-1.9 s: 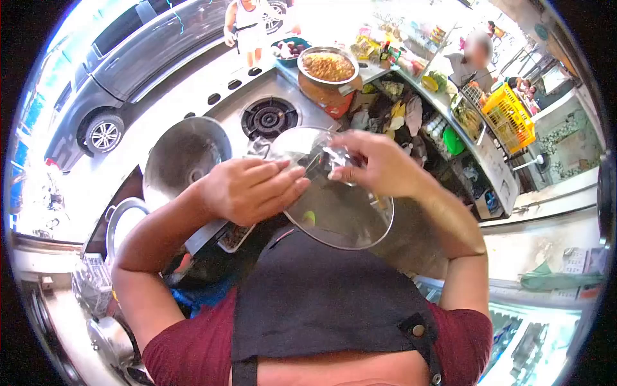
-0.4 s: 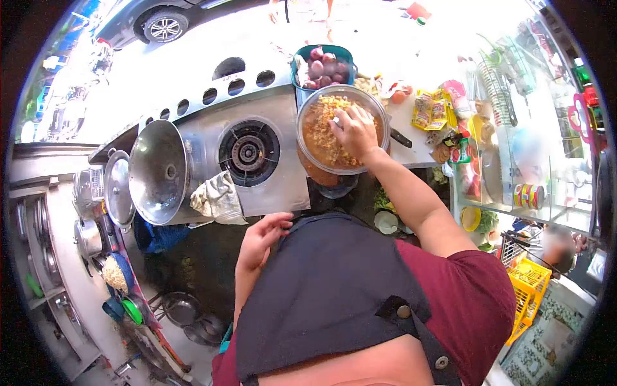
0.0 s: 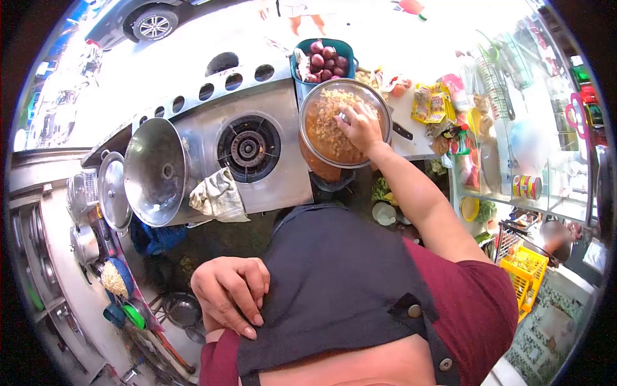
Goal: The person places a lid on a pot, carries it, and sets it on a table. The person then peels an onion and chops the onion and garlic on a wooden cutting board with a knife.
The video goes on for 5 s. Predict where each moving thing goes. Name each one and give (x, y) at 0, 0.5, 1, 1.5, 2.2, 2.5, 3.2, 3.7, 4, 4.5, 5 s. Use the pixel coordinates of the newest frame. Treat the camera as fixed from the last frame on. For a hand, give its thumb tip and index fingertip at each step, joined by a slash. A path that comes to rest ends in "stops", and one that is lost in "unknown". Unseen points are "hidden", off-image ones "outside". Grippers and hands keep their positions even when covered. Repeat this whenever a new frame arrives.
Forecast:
round glass lid with metal knob: (345, 123) (348, 122) (348, 122) (348, 122) (348, 122) (348, 122) (347, 122) (355, 133) (394, 177) (452, 309) (460, 354)
steel pot of orange stew: (344, 126) (344, 126) (344, 126) (344, 126) (344, 126) (344, 126) (345, 127) (352, 137) (388, 177) (447, 305) (457, 352)
left hand: (232, 340)/(248, 335) (225, 282)/(244, 269) (329, 317)/(340, 320) (433, 341)/(428, 331) (408, 254)/(407, 260) (353, 175)/(353, 181) (300, 108)/(298, 110) (306, 112)/(304, 116) (347, 134)/(343, 139) (463, 269)/(458, 274) (482, 331)/(479, 332)
right hand: (339, 119)/(344, 110) (374, 157)/(390, 144) (378, 283)/(380, 288) (385, 283)/(385, 286) (400, 283)/(404, 287) (397, 265)/(399, 267) (383, 134)/(386, 133) (391, 149)/(395, 151) (425, 207)/(427, 210) (450, 333)/(448, 332) (447, 371)/(444, 371)

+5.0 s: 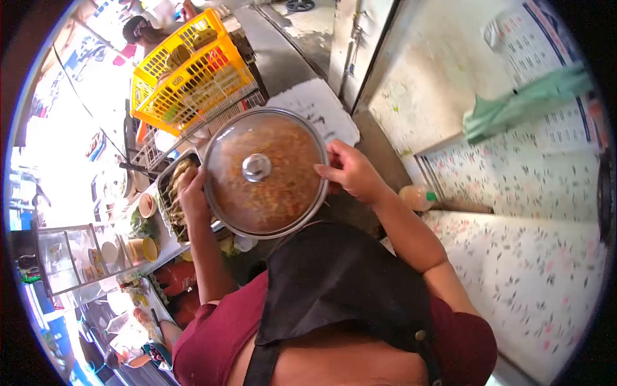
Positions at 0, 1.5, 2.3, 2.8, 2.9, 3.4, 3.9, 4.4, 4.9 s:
round glass lid with metal knob: (263, 171) (309, 20) (272, 3) (242, 25) (239, 25) (198, 35) (157, 62) (128, 92) (110, 98)
steel pot of orange stew: (266, 176) (311, 22) (273, 4) (244, 25) (240, 25) (199, 35) (159, 61) (129, 92) (110, 98)
left hand: (202, 168)/(205, 175) (270, 33)/(280, 38) (242, 11)/(248, 16) (221, 36)/(227, 39) (220, 37)/(226, 40) (182, 49)/(188, 50) (148, 79)/(152, 77) (119, 109)/(122, 107) (101, 111)/(103, 112)
right hand: (316, 168)/(326, 165) (325, 2)/(335, 9) outside (249, 9)/(255, 12) (246, 10)/(251, 13) (199, 20)/(201, 24) (153, 50)/(157, 52) (127, 79)/(132, 80) (112, 83)/(115, 85)

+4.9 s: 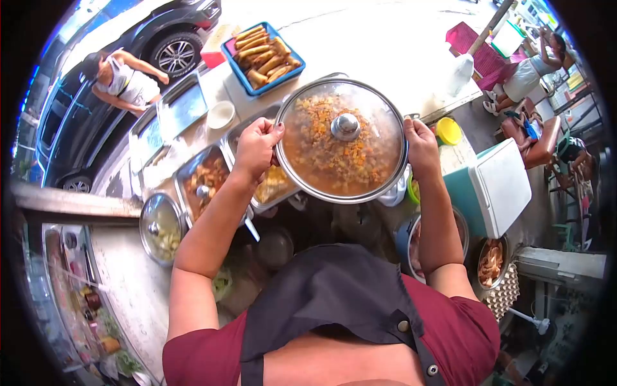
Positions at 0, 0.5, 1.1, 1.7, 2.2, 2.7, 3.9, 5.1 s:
round glass lid with metal knob: (342, 136) (398, 74) (394, 84) (392, 83) (392, 83) hidden hidden hidden
steel pot of orange stew: (340, 143) (396, 76) (392, 86) (391, 88) (391, 88) hidden hidden hidden
left hand: (281, 122)/(277, 133) (361, 51)/(358, 56) (367, 61)/(357, 68) (192, 221)/(193, 221) (258, 360)/(260, 357) outside unknown
right hand: (406, 119)/(399, 130) (439, 81)/(436, 90) (428, 92)/(429, 104) (372, 162)/(308, 169) outside outside outside outside

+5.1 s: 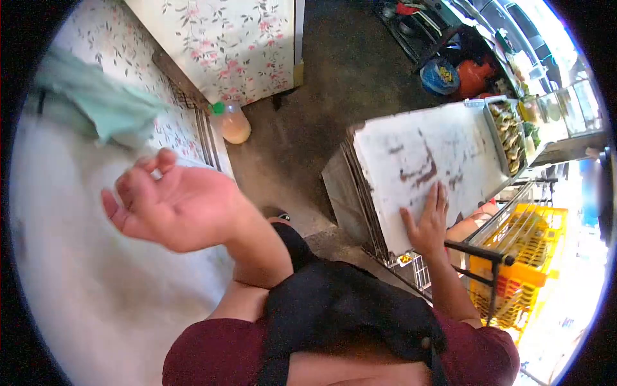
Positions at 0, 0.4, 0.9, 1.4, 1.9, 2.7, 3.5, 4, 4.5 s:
right hand: (405, 211)/(438, 186) (408, 209)/(442, 182) (411, 209)/(442, 179) outside (421, 4)/(417, 9) (482, 33)/(496, 44) (488, 52)/(493, 64) (490, 50)/(493, 61) (490, 57)/(497, 70)

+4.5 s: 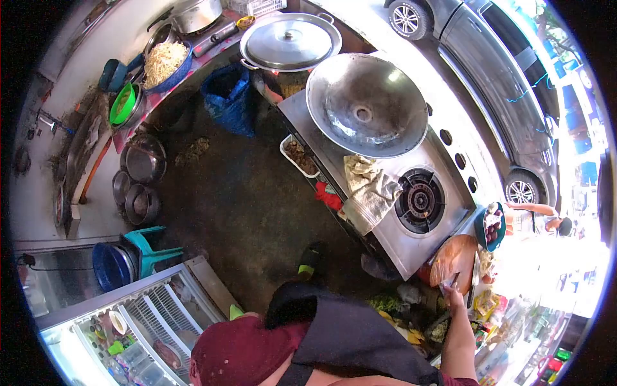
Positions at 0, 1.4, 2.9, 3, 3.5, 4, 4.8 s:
black-handled kitchen knife: (474, 278) (474, 278) (474, 278) (474, 278) (474, 278) (474, 278) (464, 289)
left hand: (266, 322)/(263, 324) (275, 309)/(273, 310) (300, 152)/(297, 155) (307, 154)/(295, 156) (374, 205)/(376, 189) (377, 215)/(376, 193) (501, 224)/(499, 221)
right hand: (444, 287)/(454, 285) (451, 281)/(446, 285) (442, 287)/(455, 282) (442, 289)/(456, 283) (441, 287)/(457, 280) (451, 302)/(463, 288) (461, 313)/(469, 304)

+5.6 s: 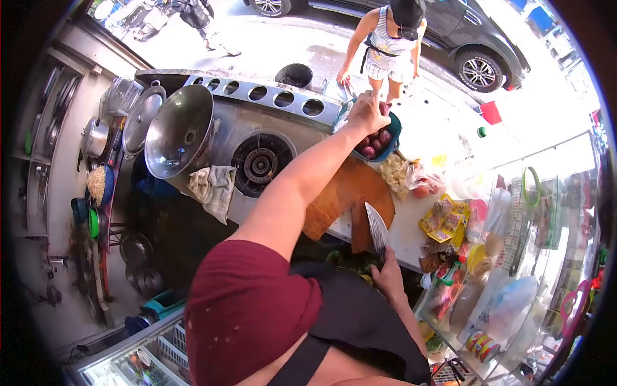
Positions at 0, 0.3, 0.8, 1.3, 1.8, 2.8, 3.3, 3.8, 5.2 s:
black-handled kitchen knife: (378, 232) (382, 230) (372, 218) (363, 214) (349, 215) (345, 197) (339, 204) (332, 197) (329, 197)
small red onion: (383, 109) (356, 193) (336, 200) (341, 205) (338, 198) (332, 194) (324, 200) (329, 200) (322, 209)
left hand: (387, 114)/(378, 95) (359, 202)/(362, 189) (337, 208)/(334, 195) (345, 210)/(338, 200) (341, 203)/(336, 195) (338, 202)/(332, 184) (329, 208)/(323, 193) (333, 204)/(325, 195) (328, 197)/(335, 192)
right hand: (374, 265)/(388, 246) (381, 258)/(388, 249) (379, 247)/(381, 226) (371, 244)/(370, 229) (358, 246)/(358, 229) (354, 223)/(351, 209) (351, 238)/(350, 217) (342, 225)/(340, 216) (335, 222)/(342, 199)

